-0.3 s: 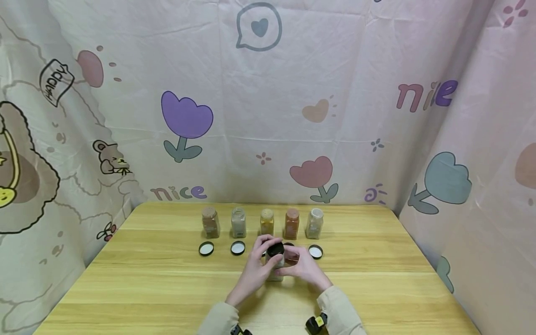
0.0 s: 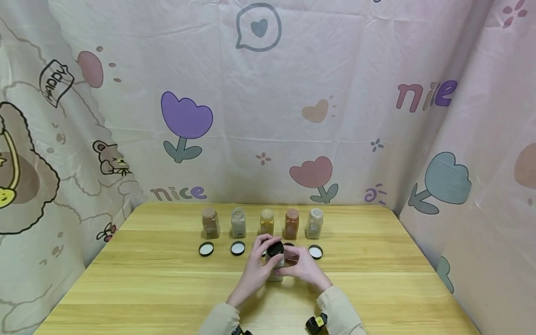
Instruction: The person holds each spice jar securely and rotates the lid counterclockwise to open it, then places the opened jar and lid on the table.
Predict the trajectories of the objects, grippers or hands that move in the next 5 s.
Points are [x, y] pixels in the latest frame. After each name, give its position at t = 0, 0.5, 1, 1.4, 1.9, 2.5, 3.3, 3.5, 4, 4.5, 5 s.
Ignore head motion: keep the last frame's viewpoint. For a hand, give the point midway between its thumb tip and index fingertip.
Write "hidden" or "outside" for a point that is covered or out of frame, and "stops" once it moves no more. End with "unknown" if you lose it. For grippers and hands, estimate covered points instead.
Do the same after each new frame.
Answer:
glass spice jar with grayish-beige powder: [276, 266] [276, 265] [275, 264] [274, 264] [274, 263] [274, 263] [279, 263] [281, 263] [288, 262] [296, 263] [304, 263]
black jar lid with white liner: [276, 248] [271, 245] [265, 243] [261, 241] [258, 240] [256, 241] [261, 247] [261, 248] [264, 256] [270, 263] [280, 269]
left hand: [278, 249] [272, 244] [266, 243] [263, 241] [259, 241] [256, 242] [260, 247] [261, 249] [265, 258] [270, 266] [280, 275]
right hand: [268, 264] [268, 264] [267, 264] [268, 265] [268, 264] [268, 263] [273, 263] [275, 265] [282, 265] [290, 266] [298, 264]

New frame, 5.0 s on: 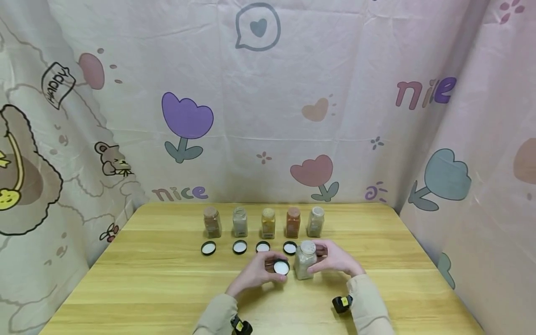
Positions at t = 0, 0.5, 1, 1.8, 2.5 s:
glass spice jar with grayish-beige powder: [306, 261] [318, 260] [332, 256] [345, 237] [343, 225]
black jar lid with white liner: [281, 267] [291, 271] [307, 273] [325, 269] [336, 263]
left hand: [282, 273] [292, 278] [308, 278] [325, 274] [336, 267]
right hand: [299, 262] [314, 261] [331, 258] [342, 237] [342, 224]

